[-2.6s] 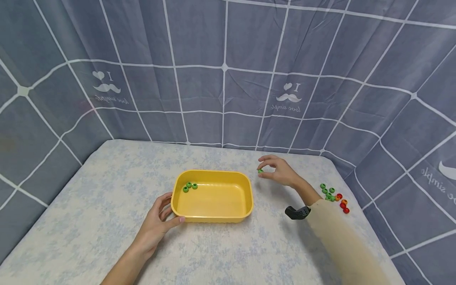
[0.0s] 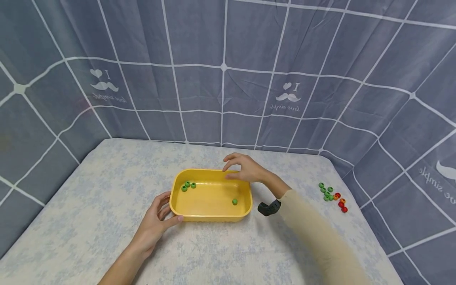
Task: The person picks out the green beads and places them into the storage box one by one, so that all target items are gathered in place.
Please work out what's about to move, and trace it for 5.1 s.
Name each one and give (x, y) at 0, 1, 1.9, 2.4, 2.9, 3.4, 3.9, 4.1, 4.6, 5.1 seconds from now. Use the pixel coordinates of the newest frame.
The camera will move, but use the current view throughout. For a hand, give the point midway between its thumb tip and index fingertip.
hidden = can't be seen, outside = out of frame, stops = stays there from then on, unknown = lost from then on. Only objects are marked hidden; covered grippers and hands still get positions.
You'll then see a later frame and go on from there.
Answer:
green bead: (330, 189) (330, 189) (330, 189) (330, 189) (330, 189) (329, 190) (328, 185) (325, 183) (312, 179) (301, 175)
right hand: (222, 175) (265, 176) (308, 175) (326, 178) (331, 190) (328, 190) (326, 186) (322, 183) (310, 180) (298, 177)

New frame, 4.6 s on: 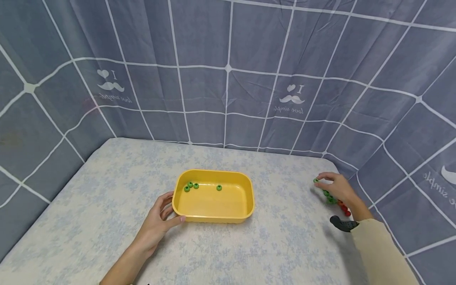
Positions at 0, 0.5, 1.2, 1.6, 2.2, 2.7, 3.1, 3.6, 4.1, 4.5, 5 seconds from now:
green bead: (316, 180) (304, 177) (278, 173) (263, 172) (236, 172) (219, 172) (213, 188) stops
right hand: (313, 182) (301, 178) (276, 176) (260, 175) (234, 174) (216, 175) (209, 175) (218, 175) (235, 175) (251, 175) (274, 172)

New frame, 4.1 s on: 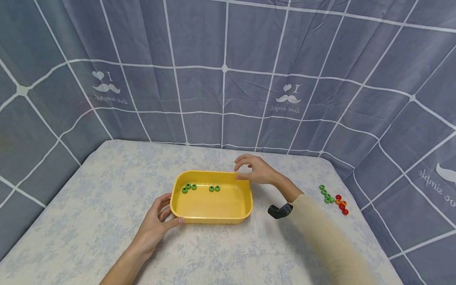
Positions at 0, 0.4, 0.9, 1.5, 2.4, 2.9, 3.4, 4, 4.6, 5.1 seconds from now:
green bead: (332, 199) (332, 199) (332, 199) (332, 199) (332, 199) (332, 199) (331, 194) (323, 183) (302, 175) (287, 171)
right hand: (233, 175) (249, 175) (271, 172) (297, 171) (328, 198) (327, 201) (327, 195) (318, 184) (298, 177) (283, 172)

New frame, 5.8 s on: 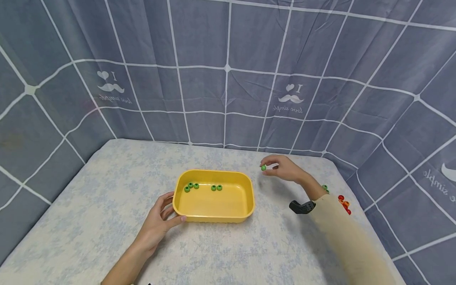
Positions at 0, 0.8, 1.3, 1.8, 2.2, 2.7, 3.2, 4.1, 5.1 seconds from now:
green bead: (264, 168) (234, 169) (215, 174) (202, 184) stops
right hand: (259, 170) (229, 172) (212, 177) (213, 177) (224, 176) (239, 175) (256, 173) (290, 171) (323, 182)

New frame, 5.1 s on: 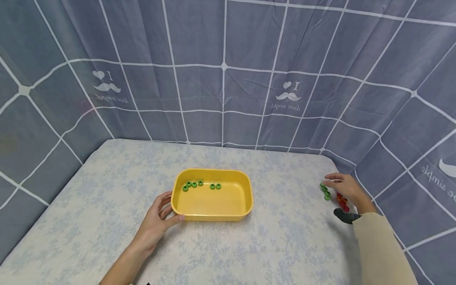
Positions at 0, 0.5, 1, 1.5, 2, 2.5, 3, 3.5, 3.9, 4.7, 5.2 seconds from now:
green bead: (323, 185) (322, 184) (321, 184) (317, 181) (307, 173) (292, 171) (275, 168) (258, 167) (245, 169) (220, 214) (220, 214)
right hand: (321, 180) (319, 186) (318, 186) (314, 182) (303, 175) (289, 173) (271, 171) (255, 171) (242, 171) (224, 173) (235, 174)

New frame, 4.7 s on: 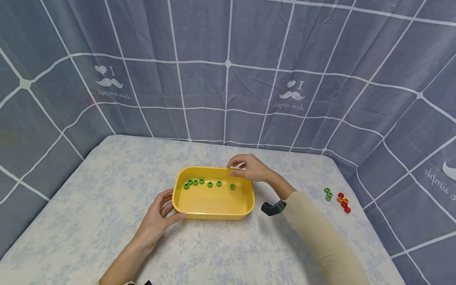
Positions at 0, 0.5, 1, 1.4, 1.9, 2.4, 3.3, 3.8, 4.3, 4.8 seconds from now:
right hand: (226, 172) (237, 173) (252, 174) (264, 176) (281, 176) (294, 176) (316, 180) (324, 186) (323, 191) (322, 191)

